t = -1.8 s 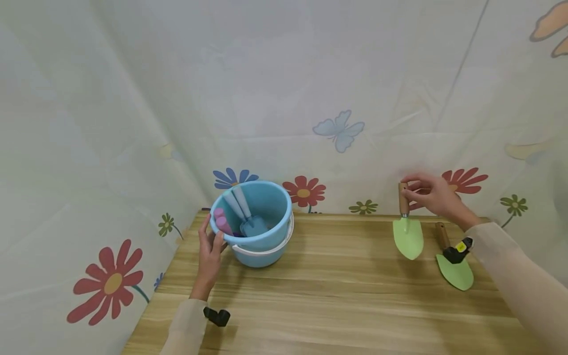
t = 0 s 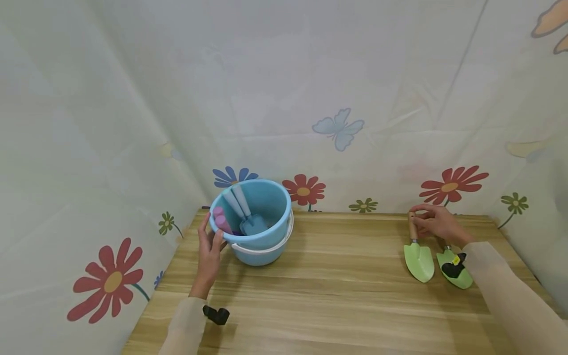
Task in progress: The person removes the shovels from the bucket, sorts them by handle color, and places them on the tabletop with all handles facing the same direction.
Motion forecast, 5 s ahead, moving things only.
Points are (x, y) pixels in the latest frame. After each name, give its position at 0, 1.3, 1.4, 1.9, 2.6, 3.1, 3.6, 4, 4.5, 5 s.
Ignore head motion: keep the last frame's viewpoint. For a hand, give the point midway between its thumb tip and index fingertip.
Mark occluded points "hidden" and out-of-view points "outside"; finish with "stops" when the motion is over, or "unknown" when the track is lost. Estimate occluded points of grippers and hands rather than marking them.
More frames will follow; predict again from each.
right hand: (401, 214) (401, 219) (401, 220) (402, 221) (402, 220) (408, 216) (408, 207) (401, 201) (395, 198) (386, 194)

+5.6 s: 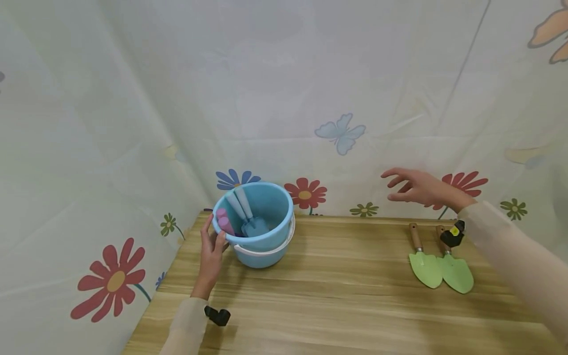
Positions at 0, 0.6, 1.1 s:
right hand: (377, 188) (365, 184) (349, 180)

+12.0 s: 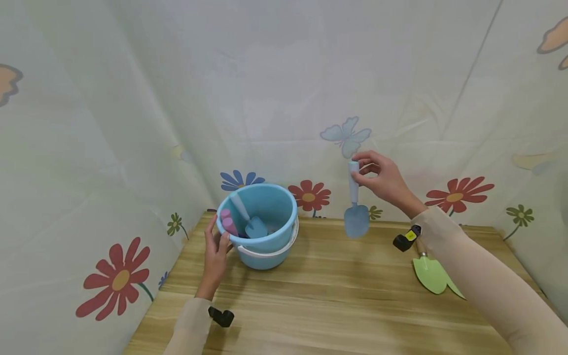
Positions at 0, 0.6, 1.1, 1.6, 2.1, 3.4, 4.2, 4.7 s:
light blue plastic shovel: (355, 201) (377, 210) (385, 220) (390, 234) (393, 246) (392, 258) stops
right hand: (346, 168) (368, 176) (376, 185) (380, 197) (381, 209) (378, 224) stops

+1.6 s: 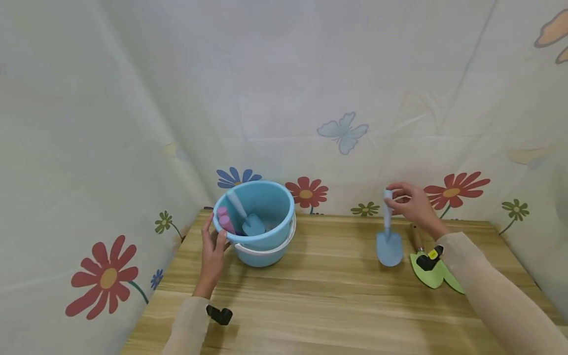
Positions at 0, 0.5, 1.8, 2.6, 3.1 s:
light blue plastic shovel: (388, 230) (390, 242) (390, 254) stops
right hand: (377, 194) (378, 206) (375, 221) stops

